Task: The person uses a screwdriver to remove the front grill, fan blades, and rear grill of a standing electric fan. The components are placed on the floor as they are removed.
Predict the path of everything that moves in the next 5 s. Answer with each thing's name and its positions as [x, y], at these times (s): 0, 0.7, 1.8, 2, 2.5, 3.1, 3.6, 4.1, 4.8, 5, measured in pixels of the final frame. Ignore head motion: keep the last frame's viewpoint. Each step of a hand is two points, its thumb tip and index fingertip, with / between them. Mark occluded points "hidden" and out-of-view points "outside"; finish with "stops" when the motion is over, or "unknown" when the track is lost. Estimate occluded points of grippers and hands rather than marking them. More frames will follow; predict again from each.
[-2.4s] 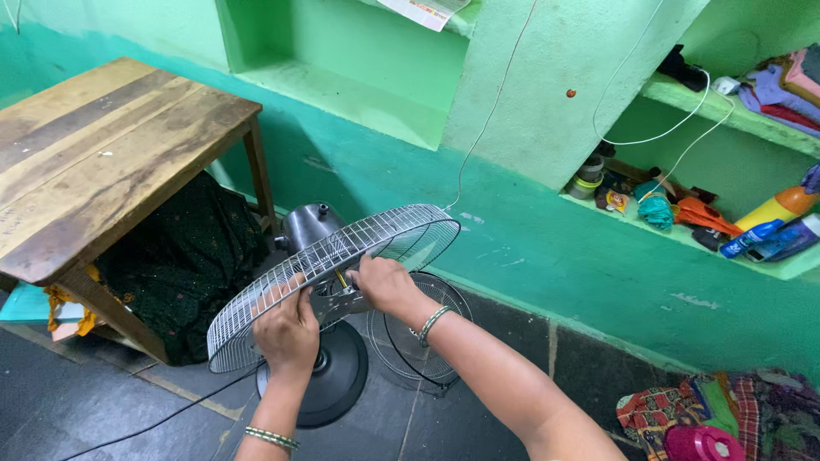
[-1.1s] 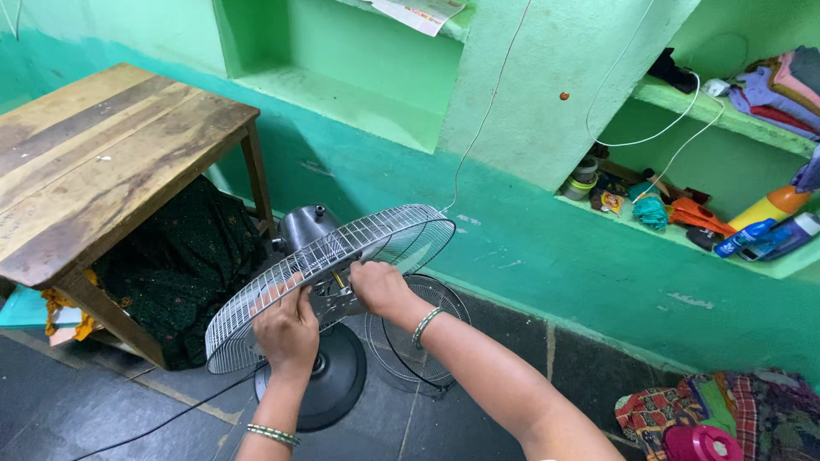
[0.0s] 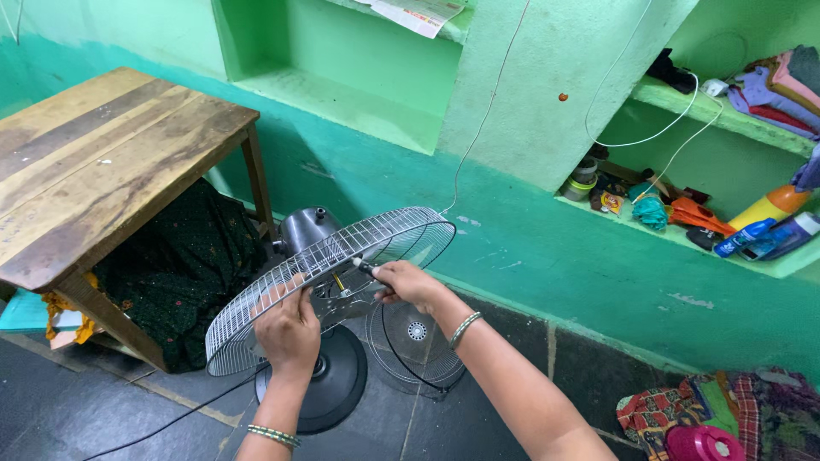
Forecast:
black-handled screwdriver: [365, 268] [339, 280] [377, 287] [384, 291] [383, 302] [385, 307] [385, 287] [379, 288] [365, 300] [364, 303]
left hand: [306, 290]/[302, 277] [310, 292]/[303, 276] [307, 296]/[298, 292] [305, 299]/[298, 295] [286, 311]/[278, 303] [276, 325]/[268, 316] [277, 315]/[271, 310] [268, 322]/[261, 313] [258, 336]/[250, 331] [254, 336]/[242, 331]
right hand: [375, 270]/[371, 278] [343, 285]/[352, 284] [385, 296]/[387, 283] [396, 297]/[392, 283] [393, 307]/[383, 292] [387, 307]/[385, 294] [389, 292]/[384, 275] [386, 294]/[378, 275] [378, 302]/[364, 285] [376, 308]/[362, 291]

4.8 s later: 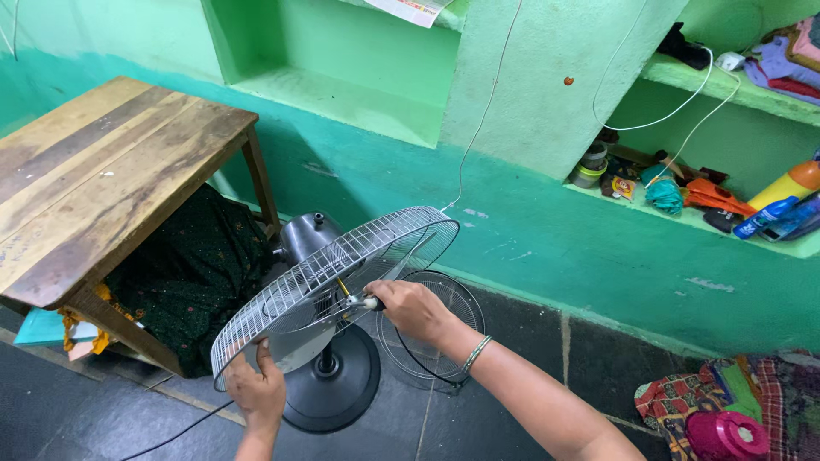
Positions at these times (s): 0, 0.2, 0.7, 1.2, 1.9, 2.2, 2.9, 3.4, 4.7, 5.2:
black-handled screwdriver: [372, 303] [370, 307] [392, 288] [356, 314] [409, 294] [413, 287] [404, 309] [394, 325] [481, 339] [521, 339]
three-blade metal fan propeller: [348, 305] [352, 305] [352, 305] [349, 316] [368, 294] [359, 302] [348, 308] [348, 314] [452, 361] [498, 369]
left hand: [265, 344]/[257, 338] [261, 343]/[250, 338] [264, 347]/[252, 344] [272, 354]/[230, 348] [334, 327]/[332, 304] [315, 340]/[313, 325] [292, 358]/[287, 346] [290, 365]/[281, 353] [382, 366]/[380, 364] [417, 364]/[410, 349]
right hand: [385, 305]/[370, 289] [384, 311]/[368, 294] [400, 295]/[387, 281] [372, 306]/[362, 302] [408, 292]/[401, 280] [420, 294]/[413, 284] [411, 299]/[405, 292] [405, 309]/[404, 302] [496, 333]/[491, 328] [538, 343]/[531, 337]

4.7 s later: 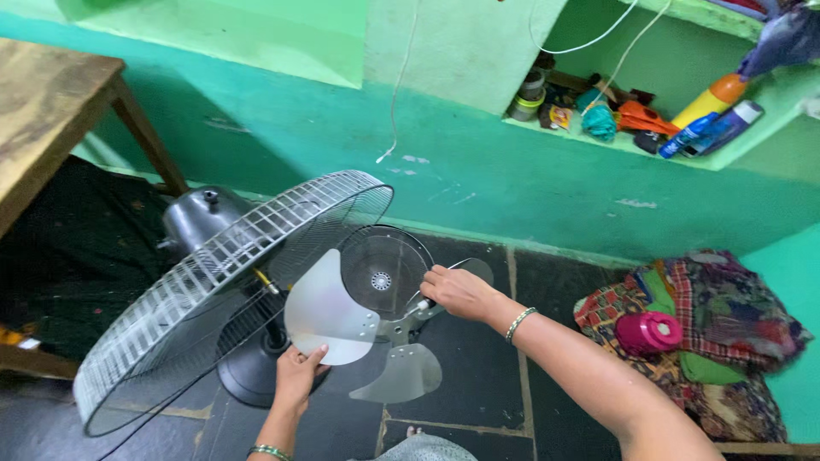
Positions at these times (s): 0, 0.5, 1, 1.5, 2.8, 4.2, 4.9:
black-handled screwdriver: [424, 305] [468, 294] [442, 281] [429, 297] [412, 279] [299, 262] [292, 263]
three-blade metal fan propeller: [398, 329] [448, 326] [415, 296] [397, 293] [388, 286] stops
standing fan with rear wire grill: [237, 275] [237, 275] [237, 275] [237, 275] [237, 275] [237, 275] [247, 245]
left hand: [324, 346]/[322, 343] [365, 334]/[356, 319] [382, 327]/[370, 309] [382, 327]/[371, 309] [388, 287]/[401, 293] [209, 272]/[177, 251] [247, 243]/[192, 205]
right hand: [440, 296]/[434, 291] [485, 295]/[477, 290] [443, 287]/[447, 286] [422, 301]/[430, 306] [407, 287]/[405, 276] [300, 270]/[300, 249] [291, 270]/[293, 260]

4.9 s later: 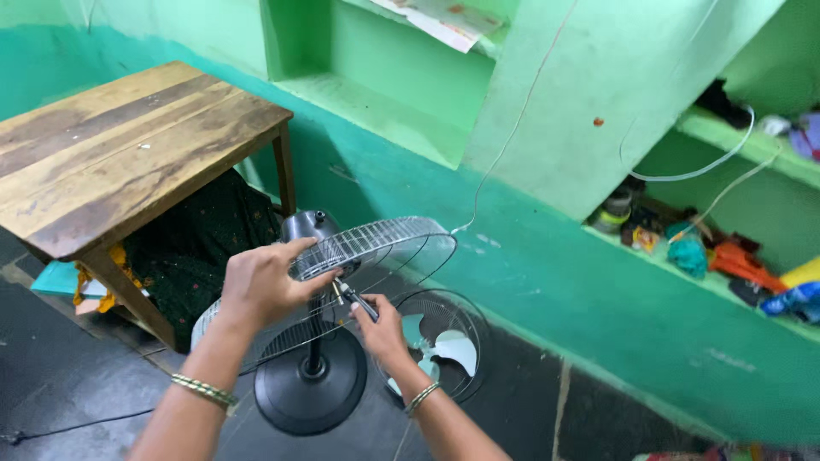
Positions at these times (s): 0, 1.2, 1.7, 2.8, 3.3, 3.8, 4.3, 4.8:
right hand: [355, 305]/[359, 298] [346, 301]/[345, 296] [344, 300]/[344, 296] [342, 298]/[341, 297] [351, 290]/[349, 292] [352, 289]/[345, 301] [345, 291]/[348, 298] [341, 298]/[356, 299]

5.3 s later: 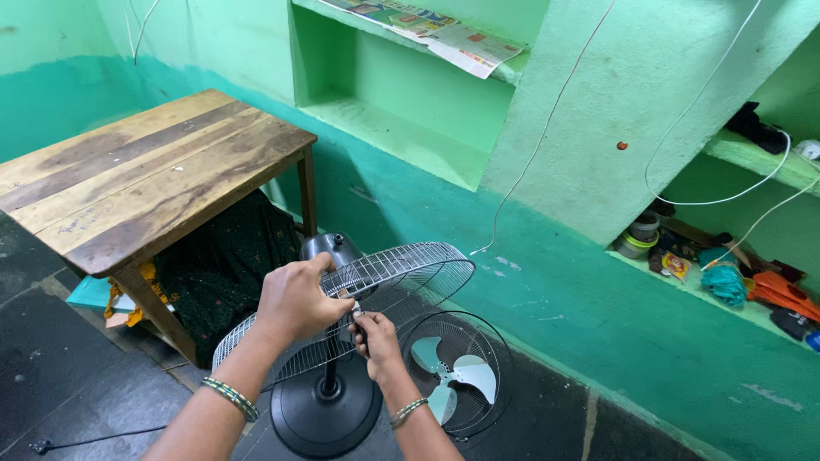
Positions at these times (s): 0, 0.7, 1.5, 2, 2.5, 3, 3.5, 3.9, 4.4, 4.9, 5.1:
black-handled screwdriver: [357, 315] [360, 311] [357, 304] [357, 306] [362, 306] [361, 304] [383, 314] [380, 312] [378, 316] [387, 309] [389, 316]
standing fan with rear wire grill: [343, 302] [346, 296] [344, 292] [345, 296] [347, 293] [347, 290] [343, 291] [334, 284] [343, 270] [360, 278] [362, 282]
right hand: [360, 312]/[358, 318] [360, 312]/[358, 317] [359, 302]/[354, 312] [359, 306]/[362, 308] [359, 306]/[363, 309] [357, 308]/[365, 303] [387, 315]/[386, 310] [380, 316]/[381, 309] [369, 316]/[374, 303] [393, 311]/[387, 312] [394, 309]/[386, 312]

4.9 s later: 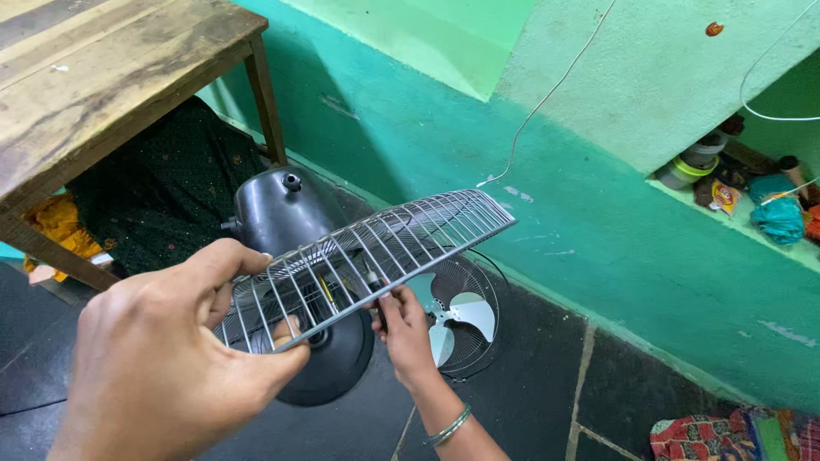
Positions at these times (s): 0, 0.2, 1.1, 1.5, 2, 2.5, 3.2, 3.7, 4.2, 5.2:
black-handled screwdriver: [377, 289] [380, 300] [373, 281] [377, 283] [381, 290] [373, 285] [371, 296] [376, 287] [359, 280] [354, 275]
standing fan with rear wire grill: [328, 284] [333, 289] [327, 282] [323, 280] [325, 286] [312, 292] [312, 303] [308, 298] [294, 306] [294, 310]
left hand: [296, 333]/[256, 280] [294, 340]/[255, 282] [291, 340]/[260, 271] [291, 341]/[265, 268] [291, 354]/[262, 273] [294, 340]/[262, 280] [284, 354]/[254, 276] [282, 353]/[248, 273] [284, 358]/[249, 276] [289, 367]/[254, 282]
right hand: [385, 293]/[376, 293] [386, 291]/[375, 293] [380, 276]/[367, 291] [367, 286]/[378, 278] [374, 290]/[383, 284] [371, 286]/[374, 280] [360, 297]/[376, 284] [369, 296]/[376, 277] [361, 274]/[356, 287] [356, 266]/[354, 267]

